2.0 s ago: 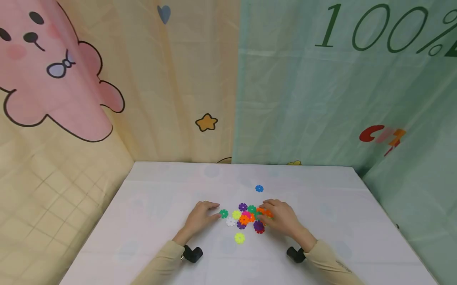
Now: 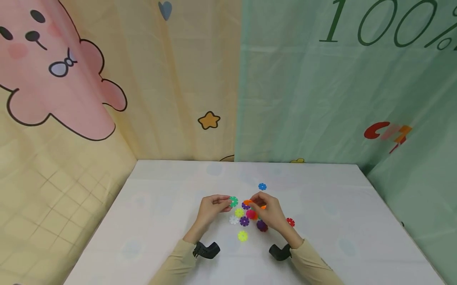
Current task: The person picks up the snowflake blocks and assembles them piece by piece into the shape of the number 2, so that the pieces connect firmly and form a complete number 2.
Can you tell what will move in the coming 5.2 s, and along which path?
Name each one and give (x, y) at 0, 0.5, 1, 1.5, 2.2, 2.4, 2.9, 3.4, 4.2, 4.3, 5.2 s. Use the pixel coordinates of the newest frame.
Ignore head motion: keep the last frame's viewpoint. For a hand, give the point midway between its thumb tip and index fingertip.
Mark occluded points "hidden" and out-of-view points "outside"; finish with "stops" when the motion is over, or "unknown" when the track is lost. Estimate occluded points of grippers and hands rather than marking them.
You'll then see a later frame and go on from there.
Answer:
green snowflake block: (233, 202) (235, 198) (237, 199) (238, 199) (240, 199) (239, 198) (236, 201) (235, 198) (232, 193) stops
orange snowflake block: (248, 203) (245, 198) (245, 198) (246, 199) (247, 199) (246, 199) (243, 200) (243, 196) (239, 192) stops
right hand: (247, 205) (246, 201) (247, 200) (247, 202) (250, 204) (248, 204) (244, 205) (244, 197) (240, 217) (240, 224) (244, 231)

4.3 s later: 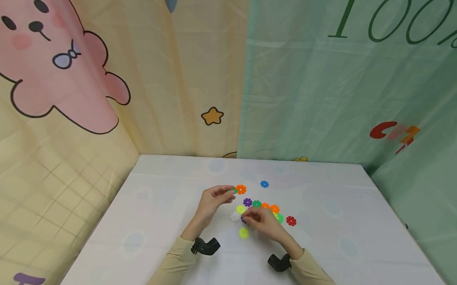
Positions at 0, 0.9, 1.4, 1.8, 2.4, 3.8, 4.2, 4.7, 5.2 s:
green snowflake block: (234, 191) (233, 190) (234, 191) (234, 192) (234, 193) hidden hidden hidden (220, 193)
orange snowflake block: (241, 189) (240, 188) (240, 189) (240, 190) (241, 192) (240, 197) (237, 195) (233, 193) (230, 192)
yellow snowflake block: (244, 233) (244, 229) (251, 201) (252, 195) (252, 194) (247, 198) (245, 195) (241, 193) (239, 192)
right hand: (241, 221) (245, 229) (251, 199) (252, 193) (251, 192) (247, 195) (249, 193) (242, 219) (245, 223)

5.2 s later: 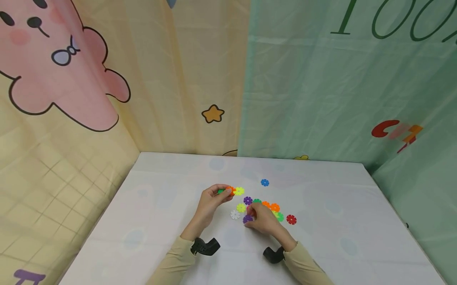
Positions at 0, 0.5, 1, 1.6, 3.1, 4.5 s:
green snowflake block: (221, 192) (221, 191) (223, 192) (226, 193) (226, 194) (233, 189)
orange snowflake block: (231, 190) (230, 189) (232, 188) (235, 189) (235, 191) (241, 189)
purple snowflake block: (247, 219) (252, 201) (249, 198) (250, 195) (248, 202) (255, 196)
left hand: (229, 190) (230, 191) (233, 191) (236, 192) (237, 194) (237, 216)
right hand: (245, 221) (250, 205) (248, 202) (249, 202) (248, 204) (251, 198)

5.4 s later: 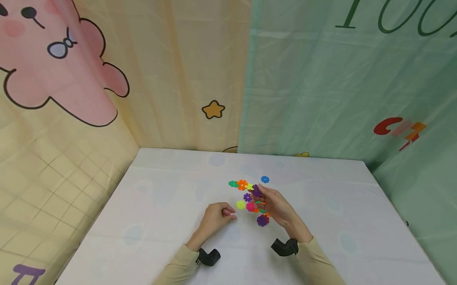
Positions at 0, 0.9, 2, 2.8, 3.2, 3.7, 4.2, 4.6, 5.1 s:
green snowflake block: (233, 184) (238, 175) (240, 174) (238, 169) (244, 170) (239, 174) (236, 178) (235, 181) (234, 183)
orange snowflake block: (242, 184) (245, 180) (245, 180) (243, 175) (250, 175) (247, 177) (243, 179) (243, 181) (241, 183)
yellow snowflake block: (250, 187) (250, 185) (251, 186) (249, 181) (256, 179) (255, 180) (252, 179) (251, 180) (249, 181)
white snowflake block: (233, 215) (250, 204) (250, 204) (249, 198) (257, 195) (260, 194) stops
purple snowflake block: (262, 221) (262, 221) (262, 221) (262, 221) (262, 221) (262, 221) (255, 214) (255, 204) (255, 197)
left hand: (234, 217) (247, 205) (247, 203) (246, 199) (250, 204) (262, 224) (258, 219) (255, 205) (253, 202)
right hand: (253, 191) (252, 192) (249, 197) (250, 202) (258, 198) (261, 196) stops

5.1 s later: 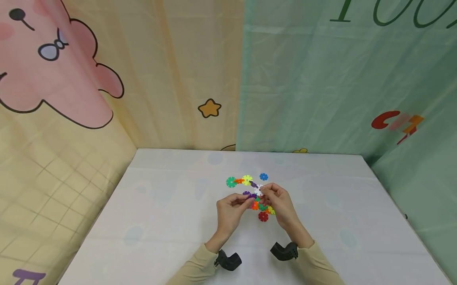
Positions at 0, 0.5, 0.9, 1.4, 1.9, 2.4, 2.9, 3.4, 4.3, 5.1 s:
green snowflake block: (231, 182) (231, 181) (232, 178) (233, 179) (231, 178) (232, 173) (235, 175) (232, 177) (236, 174) (235, 174)
orange snowflake block: (239, 181) (239, 180) (239, 178) (240, 179) (239, 178) (240, 174) stops
yellow snowflake block: (247, 180) (247, 179) (247, 178) (248, 179) (246, 178) (247, 174) stops
purple snowflake block: (253, 184) (253, 185) (253, 185) (253, 185) (252, 184) (253, 181) (257, 180) (255, 178) stops
white snowflake block: (258, 190) (257, 190) (257, 191) (257, 191) (257, 190) (256, 187) (262, 186) (261, 184) stops
purple snowflake block: (252, 196) (254, 198) (254, 199) (254, 199) (254, 198) (255, 195) (261, 195) (260, 194) stops
yellow snowflake block: (240, 203) (240, 203) (240, 203) (240, 203) (240, 203) (240, 203) (240, 203) (240, 203) (258, 204) (260, 201)
left hand: (251, 200) (253, 203) (254, 203) (256, 205) (256, 203) (253, 201) (247, 206) (238, 205) (253, 204) (256, 202)

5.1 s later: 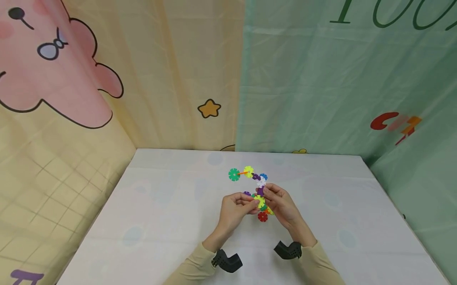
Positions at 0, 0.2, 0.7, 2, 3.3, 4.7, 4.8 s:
green snowflake block: (234, 174) (232, 176) (228, 179) (242, 169) (230, 180) (227, 181) (226, 182)
orange snowflake block: (242, 173) (240, 174) (236, 176) (247, 167) (236, 175) (233, 176) (232, 177)
yellow snowflake block: (248, 172) (247, 172) (243, 173) (249, 165) (242, 171) (239, 172) (238, 173)
purple snowflake block: (256, 177) (255, 177) (251, 178) (255, 168) (250, 172) (247, 173) (246, 174)
white snowflake block: (261, 182) (260, 183) (257, 183) (260, 174) (258, 174) (255, 175) (254, 174)
purple snowflake block: (260, 191) (259, 191) (256, 191) (264, 180) (261, 182) (257, 183) (256, 182)
yellow snowflake block: (259, 202) (258, 202) (255, 201) (267, 189) (261, 190) (257, 191) (256, 191)
red snowflake block: (263, 216) (263, 216) (263, 216) (263, 216) (252, 207) (252, 197) (251, 198)

